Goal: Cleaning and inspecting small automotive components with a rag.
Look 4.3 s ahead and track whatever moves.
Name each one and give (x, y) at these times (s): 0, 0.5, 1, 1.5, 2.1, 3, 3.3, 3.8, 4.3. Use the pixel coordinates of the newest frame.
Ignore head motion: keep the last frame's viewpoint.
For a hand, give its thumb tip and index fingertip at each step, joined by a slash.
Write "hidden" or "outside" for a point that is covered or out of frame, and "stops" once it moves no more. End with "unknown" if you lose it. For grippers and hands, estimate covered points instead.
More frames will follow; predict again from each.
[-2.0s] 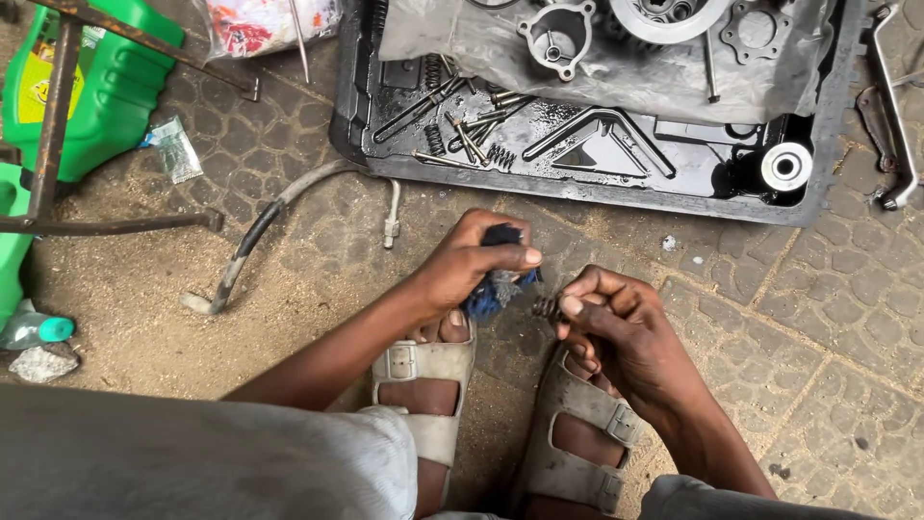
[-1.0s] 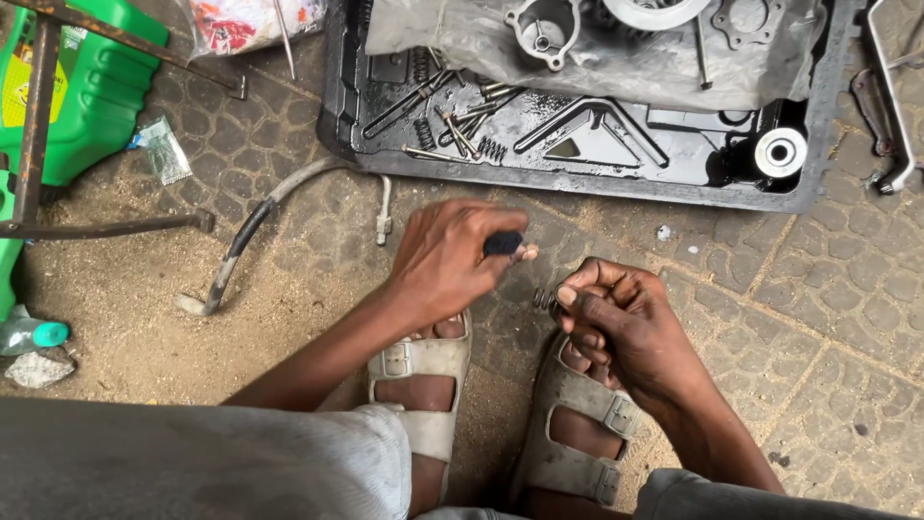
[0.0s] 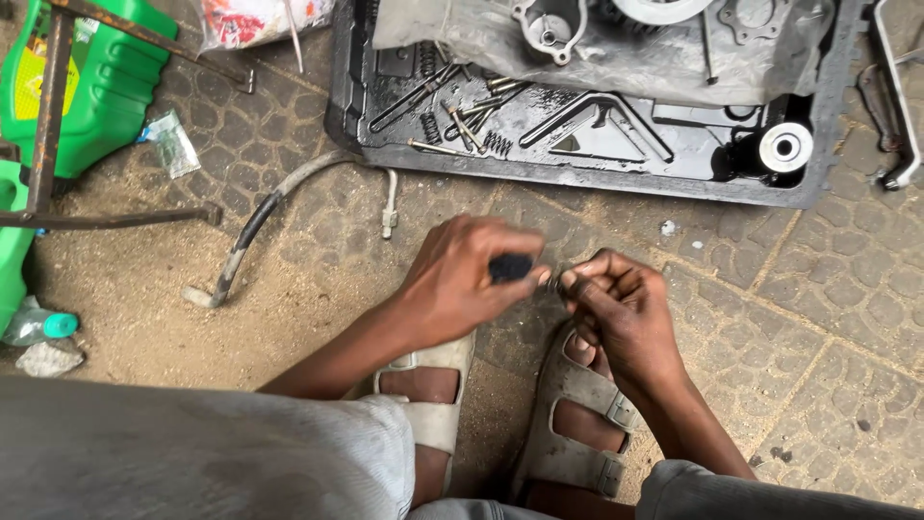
dark blue and grey rag: (510, 267) (507, 338) (477, 286) (406, 176) (530, 281) (539, 284) (453, 227) (487, 315) (497, 238)
small metal coil spring: (559, 283) (603, 262) (544, 295) (523, 316) (575, 280) (571, 276) (614, 263) (760, 107) outside
left hand: (535, 278)/(527, 275) (539, 312)/(526, 325) (511, 249)/(496, 276) (419, 128)/(424, 120) (546, 299)/(564, 244) (533, 294)/(536, 277) (465, 211)/(468, 195) (529, 276)/(513, 279) (489, 219)/(502, 199)
right hand: (571, 279)/(572, 289) (624, 253)/(630, 268) (570, 284)/(557, 284) (546, 310)/(533, 309) (591, 300)/(593, 269) (583, 280)/(570, 279) (628, 272)/(620, 257) (747, 136)/(773, 100) (640, 246)/(545, 239)

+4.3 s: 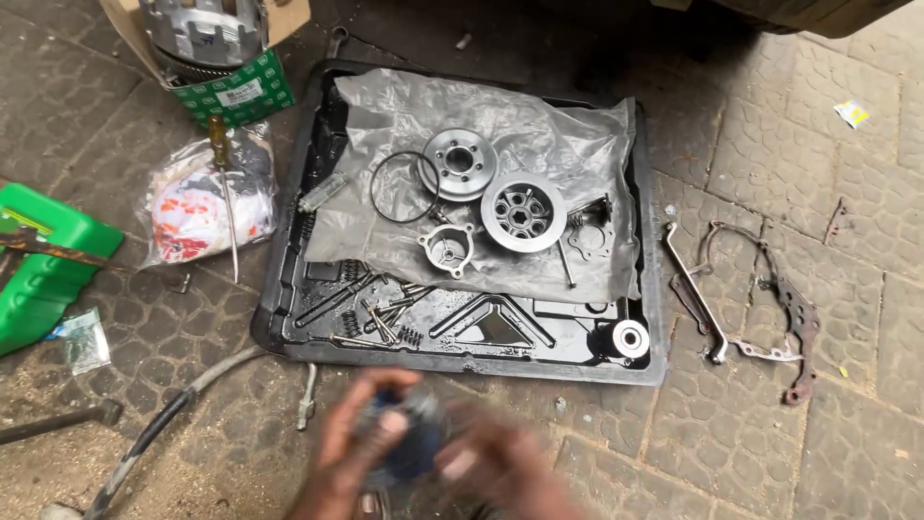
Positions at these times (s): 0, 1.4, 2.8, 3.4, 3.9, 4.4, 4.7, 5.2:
dark blue and grey rag: (407, 438) (409, 422) (532, 452) (448, 453) (446, 469) (450, 503) (447, 504) (458, 487)
small metal coil spring: (349, 322) (349, 322) (349, 322) (402, 371) (461, 426) (458, 408) (449, 434) (458, 430)
left hand: (400, 422)/(411, 401) (322, 381)/(309, 388) (448, 492)/(434, 475) (318, 325)/(355, 317) (457, 454)/(461, 433) (454, 430)/(458, 415) (420, 433)/(436, 408) (446, 430)/(446, 443)
right hand: (519, 436)/(449, 432) (530, 428)/(526, 413) unknown

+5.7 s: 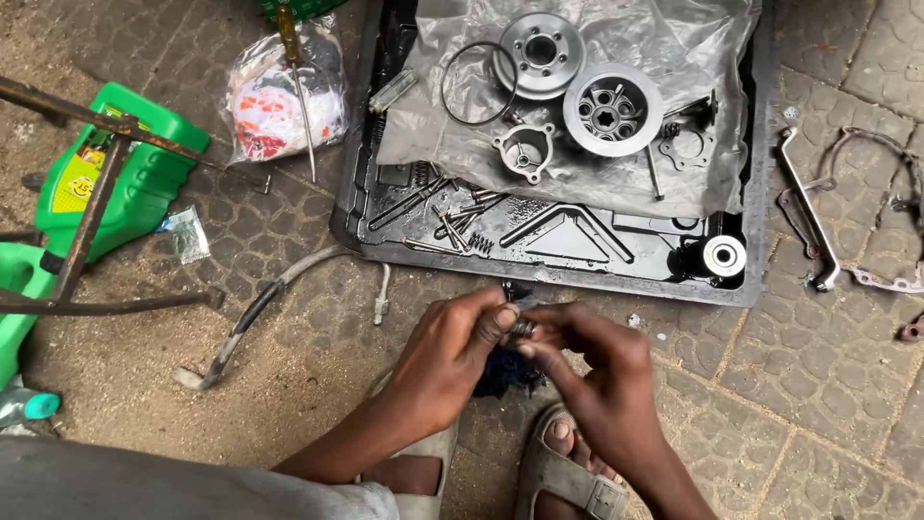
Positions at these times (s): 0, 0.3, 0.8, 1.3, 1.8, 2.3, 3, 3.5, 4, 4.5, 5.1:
small metal coil spring: (521, 328) (539, 321) (536, 320) (537, 318) (541, 325) (553, 332) (541, 327) (532, 326) (537, 340) (536, 332) (531, 331)
left hand: (511, 312)/(505, 319) (536, 343)/(544, 334) (535, 339)/(523, 359) (532, 336)/(521, 345) (531, 335)/(523, 342) (535, 334)/(524, 337) (525, 334)/(523, 334) (521, 334)/(517, 330) (521, 336)/(523, 330) (527, 342)/(528, 325) (517, 335)/(522, 323)
right hand: (522, 359)/(526, 330) (554, 340)/(553, 317) (545, 337)/(544, 347) (548, 331)/(545, 361) (560, 332)/(557, 374) (569, 330)/(563, 376) (554, 339)/(548, 381) (539, 345)/(537, 373) (548, 344)/(531, 371) (528, 351)/(549, 344) (524, 354)/(538, 349)

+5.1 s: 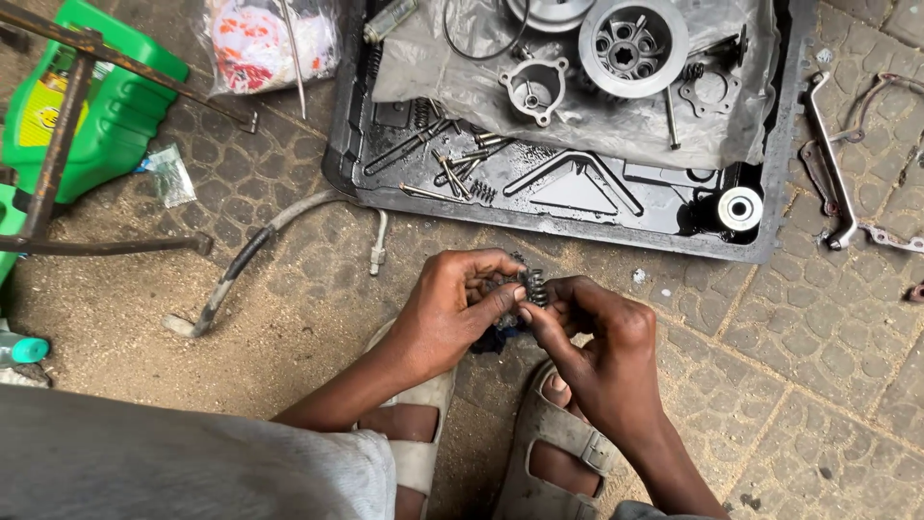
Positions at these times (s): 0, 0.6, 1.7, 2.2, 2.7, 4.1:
dark blue and grey rag: (498, 329) (496, 314) (505, 316) (503, 314) (502, 318) (495, 299)
left hand: (520, 292)/(525, 279) (522, 292)/(516, 290) (529, 300)/(521, 304) (530, 300)/(528, 296) (529, 285)/(525, 291) (522, 297)/(529, 279)
right hand: (527, 311)/(542, 306) (559, 297)/(538, 316) (560, 290)/(544, 329) (547, 305)/(529, 336) (558, 302)/(538, 330) (540, 308)/(536, 311)

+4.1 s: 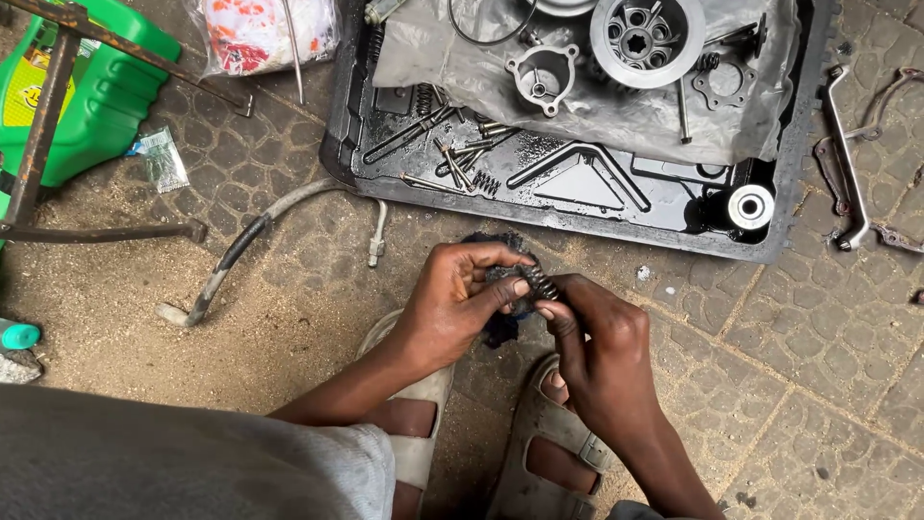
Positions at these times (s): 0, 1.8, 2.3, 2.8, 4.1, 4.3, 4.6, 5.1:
dark blue and grey rag: (500, 289) (523, 241) hidden hidden (519, 291) (513, 269) (511, 255) (509, 278)
small metal coil spring: (541, 283) hidden hidden hidden (565, 286) (563, 288) (570, 315) (556, 310)

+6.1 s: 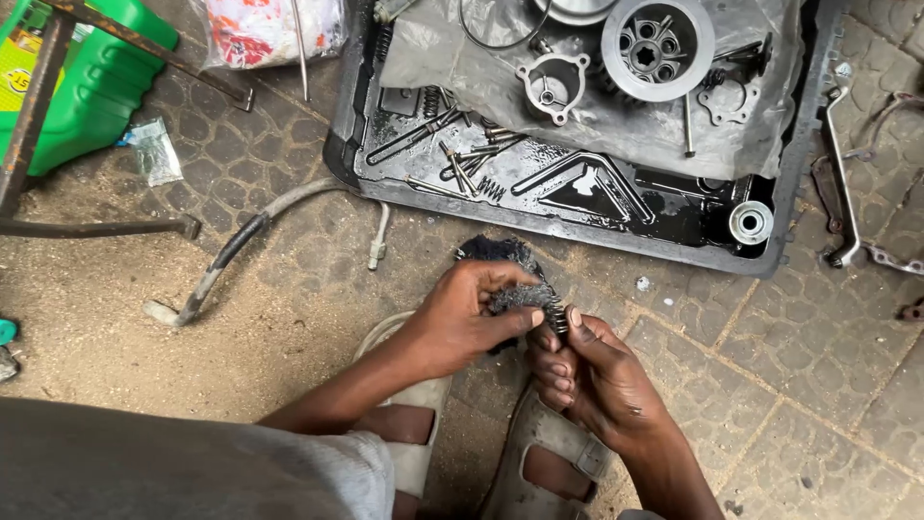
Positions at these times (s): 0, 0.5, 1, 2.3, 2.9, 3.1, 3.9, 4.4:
dark blue and grey rag: (508, 286) (501, 276) (495, 270) (497, 292) (453, 268) (447, 290) (495, 331) (468, 350)
small metal coil spring: (557, 316) (553, 303) (535, 347) (555, 336) (596, 339) (603, 320) hidden hidden
left hand: (540, 319)/(542, 297) (544, 307)/(537, 299) (504, 329)/(513, 339) (498, 322)/(494, 324) (390, 199)/(379, 219) (428, 241)/(423, 244) (486, 324)/(482, 308) (479, 359)/(495, 293)
right hand: (571, 315)/(557, 350) (544, 323)/(539, 328) (538, 365)/(541, 391) (563, 337)/(533, 354) (602, 345)/(578, 351) (615, 327)/(602, 299) (511, 336)/(530, 301) (463, 377)/(467, 312)

